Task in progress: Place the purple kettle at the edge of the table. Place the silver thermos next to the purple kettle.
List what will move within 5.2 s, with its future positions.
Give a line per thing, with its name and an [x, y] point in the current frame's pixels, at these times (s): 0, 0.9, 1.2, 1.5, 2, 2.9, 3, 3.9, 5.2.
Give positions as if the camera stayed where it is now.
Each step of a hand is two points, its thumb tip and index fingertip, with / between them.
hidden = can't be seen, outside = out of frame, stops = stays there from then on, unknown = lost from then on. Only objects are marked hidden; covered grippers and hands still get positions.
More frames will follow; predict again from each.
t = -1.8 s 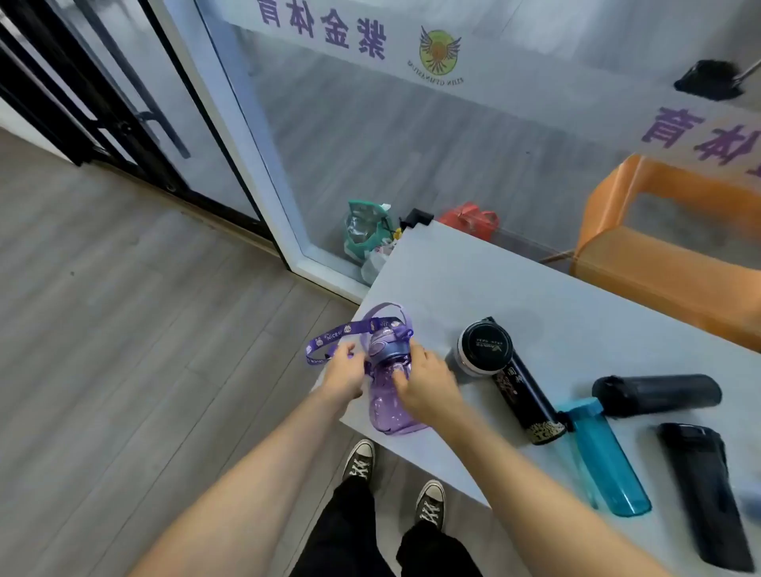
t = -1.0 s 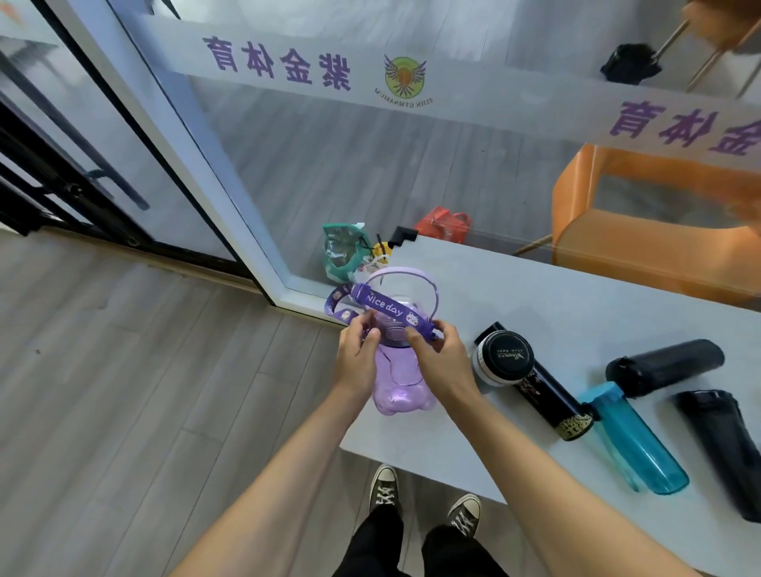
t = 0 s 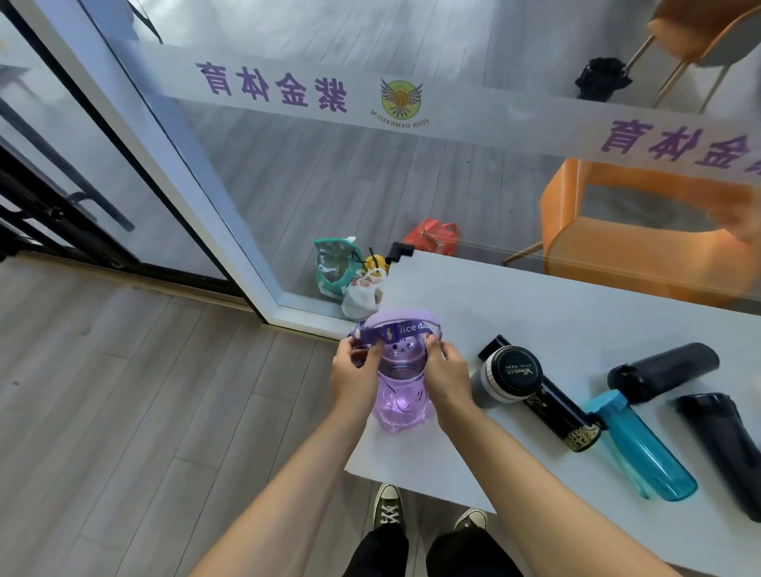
purple kettle with strap: [402, 378] [426, 257] [426, 261] [427, 259] stops
silver-banded thermos with black lid: [504, 377] [504, 377] [504, 377] [504, 377] [504, 377] [504, 377] [504, 377] [482, 360] [516, 269]
left hand: [380, 339]/[372, 340] [411, 212]/[415, 224] [419, 199]/[415, 227] [411, 210]/[409, 225] [407, 234]/[409, 233] [419, 231]/[416, 230] [422, 245]/[418, 244] [475, 352]/[474, 342] [521, 249]/[505, 247]
right hand: [431, 335]/[419, 346] [462, 226]/[448, 238] [463, 221]/[448, 245] [448, 228]/[459, 232] [449, 223]/[452, 225] [481, 221]/[476, 225] [502, 230]/[497, 234] [501, 348]/[493, 348] [542, 245]/[537, 256]

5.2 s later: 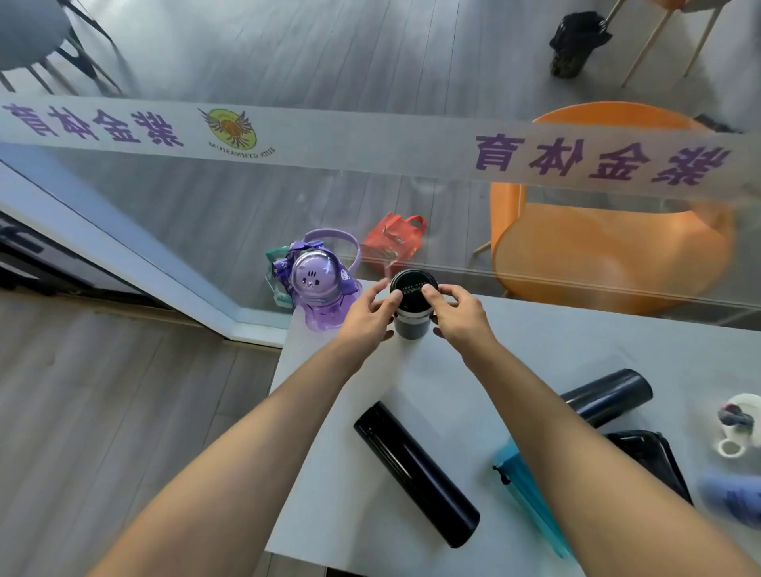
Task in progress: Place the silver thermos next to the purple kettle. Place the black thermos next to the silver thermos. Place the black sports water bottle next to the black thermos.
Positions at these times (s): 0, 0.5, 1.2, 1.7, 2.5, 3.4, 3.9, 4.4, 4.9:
tall black thermos with gold pattern: [416, 473] [416, 473] [371, 520] [376, 506] [477, 401] [506, 316] stops
dark sports water bottle: [604, 399] [604, 399] [604, 399] [604, 399] [604, 399] [604, 399] [604, 399] [590, 409] [594, 369]
left hand: [399, 290]/[392, 283] [348, 456]/[326, 441] [370, 491]/[354, 479] [378, 533]/[361, 478] [460, 407]/[473, 376] [491, 321]/[501, 300] [494, 386]/[501, 365] [549, 412]/[553, 391] [592, 408]/[589, 381]
right hand: [427, 281]/[433, 290] [405, 449]/[409, 440] [431, 549]/[421, 524] [419, 494]/[398, 483] [500, 381]/[491, 374] [531, 300]/[528, 294] [585, 391]/[585, 380] [577, 453]/[603, 434] [617, 413]/[638, 383]

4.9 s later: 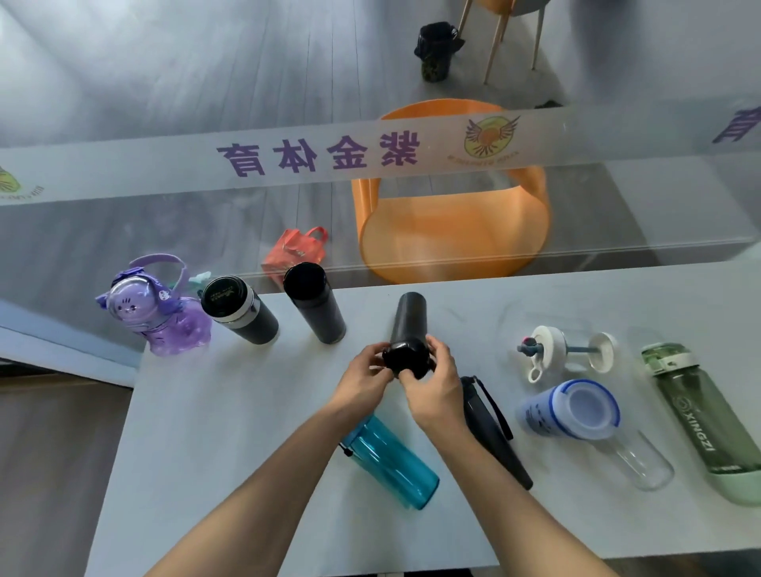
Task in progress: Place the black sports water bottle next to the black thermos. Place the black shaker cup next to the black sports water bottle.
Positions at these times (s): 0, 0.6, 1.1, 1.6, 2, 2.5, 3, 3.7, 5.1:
dark sports water bottle: [408, 333] [412, 301] [390, 301] stops
black shaker cup with strap: [493, 434] [493, 434] [493, 434] [493, 434] [476, 432] [468, 411] [479, 403] [472, 307] [466, 303]
left hand: [392, 366]/[393, 344] [399, 305]/[396, 294] [373, 302]/[372, 294] [401, 363]/[401, 355] [452, 416]/[449, 406] [445, 401]/[431, 371] [458, 413]/[464, 394] [459, 318]/[464, 306] [575, 414]/[559, 400]
right hand: [404, 366]/[426, 336] [423, 282]/[426, 280] [401, 280]/[405, 282] [441, 322]/[445, 319] [473, 414]/[483, 410] [489, 389]/[487, 393] [502, 404]/[486, 401] [496, 291]/[481, 285] [600, 413]/[600, 412]

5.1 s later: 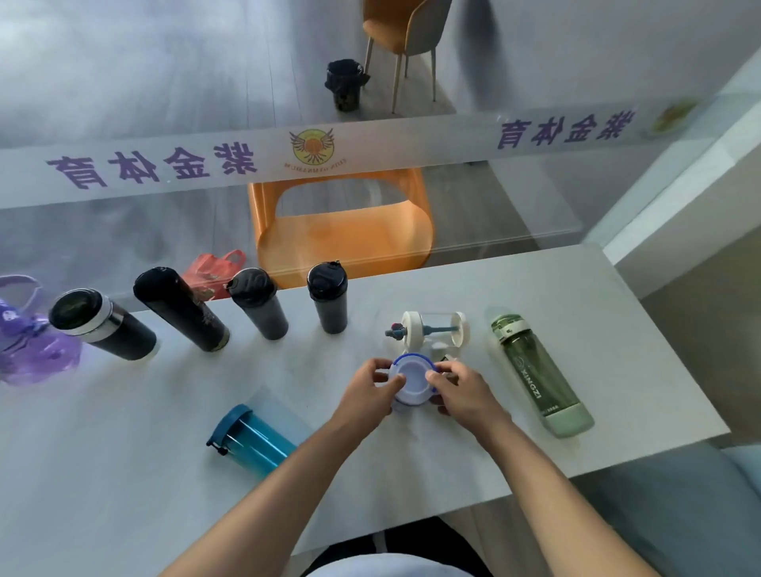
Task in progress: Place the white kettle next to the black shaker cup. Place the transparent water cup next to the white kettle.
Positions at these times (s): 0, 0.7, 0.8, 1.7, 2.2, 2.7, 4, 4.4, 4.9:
clear kettle with white lid and straw: [429, 331] [425, 326] [426, 328] [391, 286] [391, 286] [391, 286] [391, 286] [391, 286] [390, 277]
transparent cup with gray lid: [449, 360] [449, 360] [449, 360] [449, 360] [449, 360] [462, 396] [501, 273] [497, 262] [480, 265]
blue and white water cup: [413, 379] [402, 383] stops
left hand: [404, 374]/[397, 366] [400, 363]/[385, 349] [400, 366]/[388, 351] [397, 366]/[387, 356] [397, 369]/[382, 353] [401, 367]/[397, 341] [461, 288]/[454, 289] [450, 261]/[436, 241] [403, 279]/[408, 255]
right hand: [426, 371]/[428, 371] [419, 344]/[414, 305] [417, 352]/[407, 309] [386, 302]/[397, 264] [420, 337]/[434, 301] [438, 417]/[453, 371] [484, 281]/[478, 285] [486, 260]/[479, 270] [480, 260]/[473, 269]

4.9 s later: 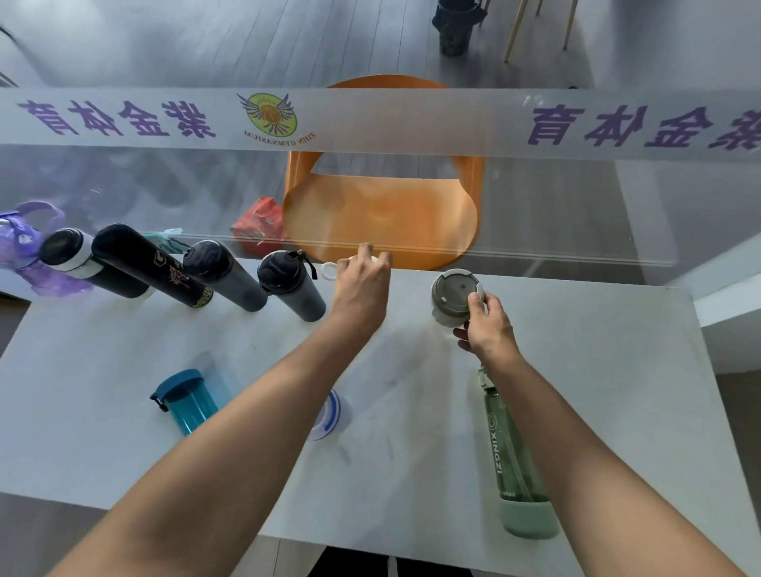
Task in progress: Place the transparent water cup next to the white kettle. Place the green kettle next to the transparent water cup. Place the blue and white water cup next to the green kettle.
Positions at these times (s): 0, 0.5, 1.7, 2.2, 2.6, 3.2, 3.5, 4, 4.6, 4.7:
clear kettle with white lid and straw: [361, 281] [373, 291] [379, 294] stops
green kettle: [514, 454] [514, 454] [514, 445] [555, 395] [563, 316] [548, 297] [541, 298] stops
blue and white water cup: [323, 414] [323, 414] [323, 414] [323, 414] [323, 414] [323, 414] [323, 414] [323, 414] [364, 408] [410, 415]
left hand: [365, 290]/[383, 262] [376, 311]/[374, 259] [475, 405]/[467, 395] [534, 380]/[538, 360] [539, 324]/[548, 308] [531, 313]/[540, 290] [519, 327]/[533, 291] [354, 388]/[370, 360] [346, 418]/[363, 399] [388, 418]/[411, 412]
right hand: [472, 289]/[471, 293] [473, 292]/[471, 295] [521, 392]/[528, 395] [569, 366]/[581, 345] [560, 338]/[596, 290] [547, 321]/[591, 276] [554, 326]/[589, 287] [391, 409]/[401, 359] [351, 449]/[378, 393] [388, 450]/[418, 394]

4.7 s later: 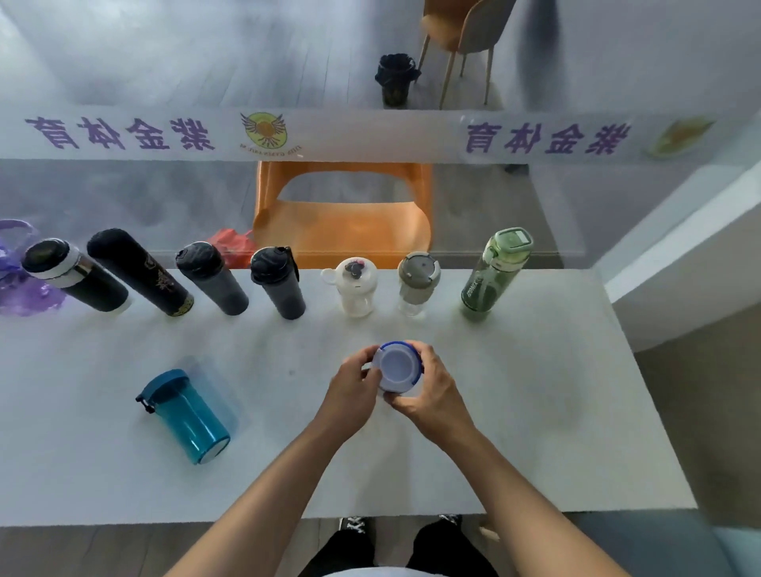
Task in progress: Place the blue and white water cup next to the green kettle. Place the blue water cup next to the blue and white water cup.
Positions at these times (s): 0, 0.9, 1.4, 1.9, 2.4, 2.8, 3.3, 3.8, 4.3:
blue and white water cup: [397, 368] [554, 282] stops
teal blue water cup: [185, 416] [185, 416] [185, 416] [185, 416] [185, 416] [199, 414] [163, 412] [260, 402] [423, 387]
left hand: [381, 365]/[400, 354] [505, 350]/[506, 333] [467, 358]/[467, 340] [294, 403]/[295, 380] [137, 430]/[126, 409] [137, 401]/[143, 390] [103, 428]/[116, 393] [189, 436]/[196, 404] [372, 407]/[377, 378]
right hand: [382, 395]/[403, 347] [553, 292]/[575, 266] [554, 307]/[587, 291] [379, 383]/[389, 358] [185, 401]/[200, 374] [159, 374]/[183, 364] [137, 423]/[159, 372] [229, 434]/[257, 378] [409, 404]/[447, 367]

